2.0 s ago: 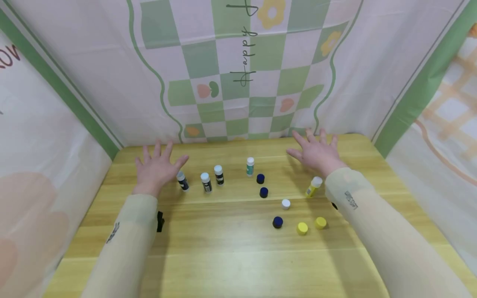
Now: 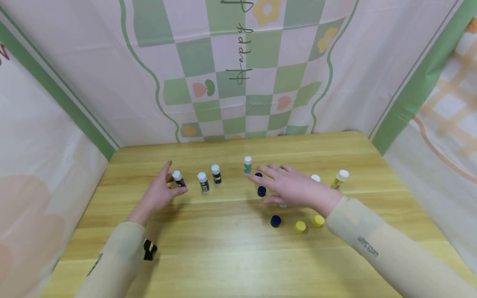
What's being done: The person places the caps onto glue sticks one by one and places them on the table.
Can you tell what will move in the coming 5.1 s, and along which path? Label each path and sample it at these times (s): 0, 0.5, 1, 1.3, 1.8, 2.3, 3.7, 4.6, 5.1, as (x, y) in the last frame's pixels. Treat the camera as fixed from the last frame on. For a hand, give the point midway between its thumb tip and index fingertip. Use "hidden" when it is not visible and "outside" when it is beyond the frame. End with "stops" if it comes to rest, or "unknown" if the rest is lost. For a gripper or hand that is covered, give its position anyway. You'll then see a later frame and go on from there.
dark blue glue stick: (179, 180) (179, 180) (179, 180) (179, 181) (173, 176) (175, 171) (203, 173) (216, 178) (220, 180)
dark blue cap: (276, 221) (276, 221) (276, 221) (276, 221) (274, 225) (273, 223) (265, 193) (262, 187) (260, 186)
left hand: (188, 173) (190, 179) (192, 183) (192, 183) (187, 180) (188, 175) (214, 174) (225, 180) (229, 181)
right hand: (265, 189) (269, 209) (274, 220) (276, 223) (280, 223) (282, 221) (276, 194) (270, 188) (269, 189)

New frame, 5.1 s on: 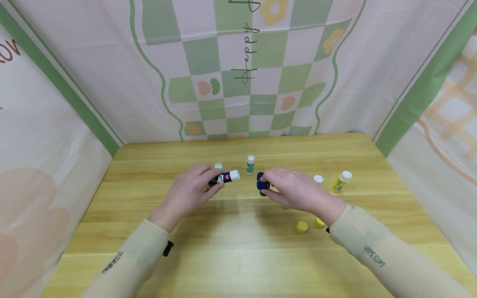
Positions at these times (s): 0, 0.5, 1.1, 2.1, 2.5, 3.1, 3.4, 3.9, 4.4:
dark blue glue stick: (224, 178) (229, 179) (234, 180) (236, 183) (237, 184) stops
dark blue cap: (263, 185) (261, 183) (259, 182) (255, 182) (254, 184) stops
left hand: (233, 180) (237, 182) (242, 183) (245, 186) stops

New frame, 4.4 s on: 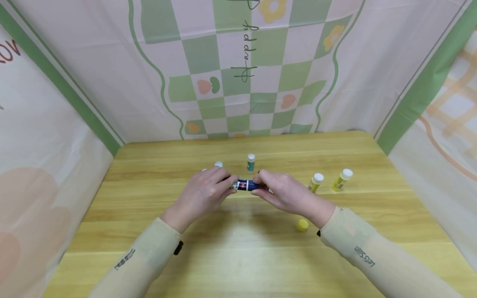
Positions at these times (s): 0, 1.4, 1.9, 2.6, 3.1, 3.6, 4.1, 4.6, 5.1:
dark blue glue stick: (240, 185) (242, 187) (241, 186) (247, 191) (251, 194) (257, 203) (265, 214) (267, 220) (266, 221)
dark blue cap: (253, 185) (253, 187) (254, 183) (253, 182) (253, 184) (258, 195) (267, 207) (268, 214) (268, 214)
left hand: (247, 185) (250, 187) (251, 186) (262, 192) (263, 199) (268, 208) (276, 218) (276, 225) (275, 221)
right hand: (264, 189) (265, 191) (262, 186) (258, 184) (257, 187) (263, 179) (273, 176) stops

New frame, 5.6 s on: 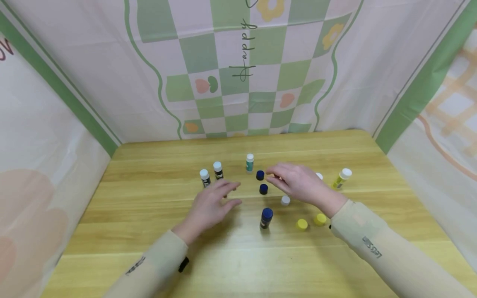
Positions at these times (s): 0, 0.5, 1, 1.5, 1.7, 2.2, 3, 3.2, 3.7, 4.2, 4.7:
dark blue glue stick: (205, 178) (205, 178) (205, 178) (205, 178) (205, 178) (205, 178) (201, 169) (202, 166) (211, 161) (221, 161) (227, 164)
left hand: (251, 192) (218, 167) (215, 173) (220, 178) (221, 181) (221, 182) (215, 168) (215, 165) (221, 160) (230, 161) (234, 163)
right hand: (277, 178) (279, 180) (282, 186) (283, 191) (280, 192) (275, 192) (271, 192) (270, 192) (271, 196) (278, 194) (275, 185)

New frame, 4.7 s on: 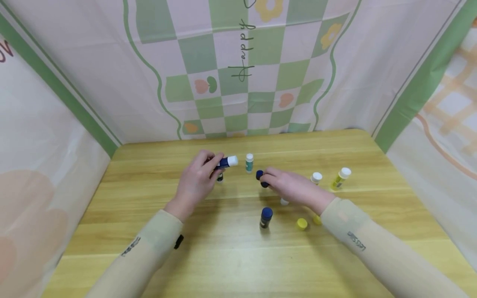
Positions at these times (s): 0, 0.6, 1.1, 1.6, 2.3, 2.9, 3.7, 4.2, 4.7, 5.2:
dark blue glue stick: (225, 163) (228, 163) (229, 165) (231, 166) (234, 168) (236, 170) (237, 172) stops
dark blue cap: (265, 183) (263, 177) (260, 174) (258, 173) (255, 171) (254, 171) (253, 172) (252, 173) stops
left hand: (233, 163) (236, 163) (237, 164) (239, 166) (242, 168) (245, 170) (247, 172) stops
right hand: (274, 185) (273, 181) (272, 177) (270, 176) (268, 174) (267, 174) (266, 175) stops

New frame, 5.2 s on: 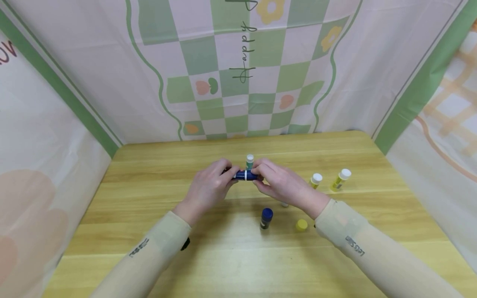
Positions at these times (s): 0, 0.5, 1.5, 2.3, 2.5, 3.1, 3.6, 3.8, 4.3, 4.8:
dark blue glue stick: (239, 175) (240, 175) (241, 177) (235, 183) (235, 184) (241, 192) (245, 199) (246, 201) (248, 206) (250, 214)
dark blue cap: (251, 175) (252, 175) (251, 177) (246, 179) (246, 180) (245, 185) (247, 192) (248, 195) (250, 199) (251, 206)
left hand: (249, 174) (250, 174) (250, 175) (249, 183) (251, 184) (257, 194) (259, 202) (259, 204) (262, 211) (263, 217)
right hand: (264, 179) (264, 179) (263, 181) (257, 181) (256, 181) (254, 183) (258, 179) (259, 178) (262, 174) (265, 174)

